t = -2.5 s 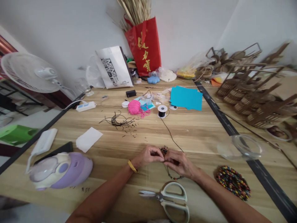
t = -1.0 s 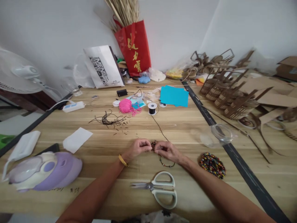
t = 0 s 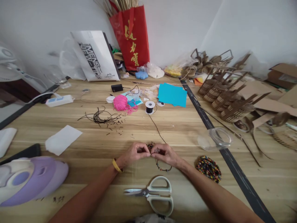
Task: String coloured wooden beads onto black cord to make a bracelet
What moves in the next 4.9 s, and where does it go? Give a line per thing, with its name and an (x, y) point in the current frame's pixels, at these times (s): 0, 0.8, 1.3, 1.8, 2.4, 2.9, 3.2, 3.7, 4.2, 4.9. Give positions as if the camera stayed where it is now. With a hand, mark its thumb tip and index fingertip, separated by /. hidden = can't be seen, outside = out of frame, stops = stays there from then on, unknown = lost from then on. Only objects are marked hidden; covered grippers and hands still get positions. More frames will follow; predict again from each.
left hand: (151, 155)/(149, 156) (146, 145)/(144, 146) (146, 151)/(147, 152) (146, 151)/(148, 152) (148, 151)/(148, 151) (151, 154)/(150, 151) (151, 155)/(150, 151) stops
right hand: (151, 156)/(152, 157) (154, 153)/(156, 154) (156, 150)/(157, 151) (155, 151)/(157, 151) (155, 152)/(156, 152) (154, 154)/(156, 155) stops

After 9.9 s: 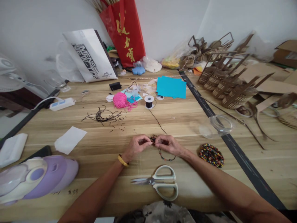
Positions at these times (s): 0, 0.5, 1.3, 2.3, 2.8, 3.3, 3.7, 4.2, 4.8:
left hand: (152, 143)/(150, 144) (150, 145)/(151, 146) (152, 144)/(152, 144) (154, 147)/(153, 144) stops

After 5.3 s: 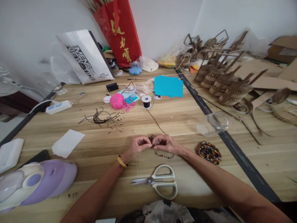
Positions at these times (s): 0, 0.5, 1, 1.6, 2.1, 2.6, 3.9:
black cord with threaded beads: (161, 155) (162, 156) (163, 157) (164, 151) (165, 151) (166, 151) (162, 152)
left hand: (153, 146)/(150, 146) (153, 146)/(152, 147) (151, 143)/(150, 146) (149, 140)/(149, 141) (157, 145)/(157, 145) (158, 144)/(158, 145) (153, 150)/(152, 147)
right hand: (154, 149)/(154, 147) (154, 148)/(155, 148) (157, 147)/(157, 147) (161, 145)/(161, 143) (161, 141)/(162, 141) (161, 141)/(161, 141) (156, 149)/(158, 149)

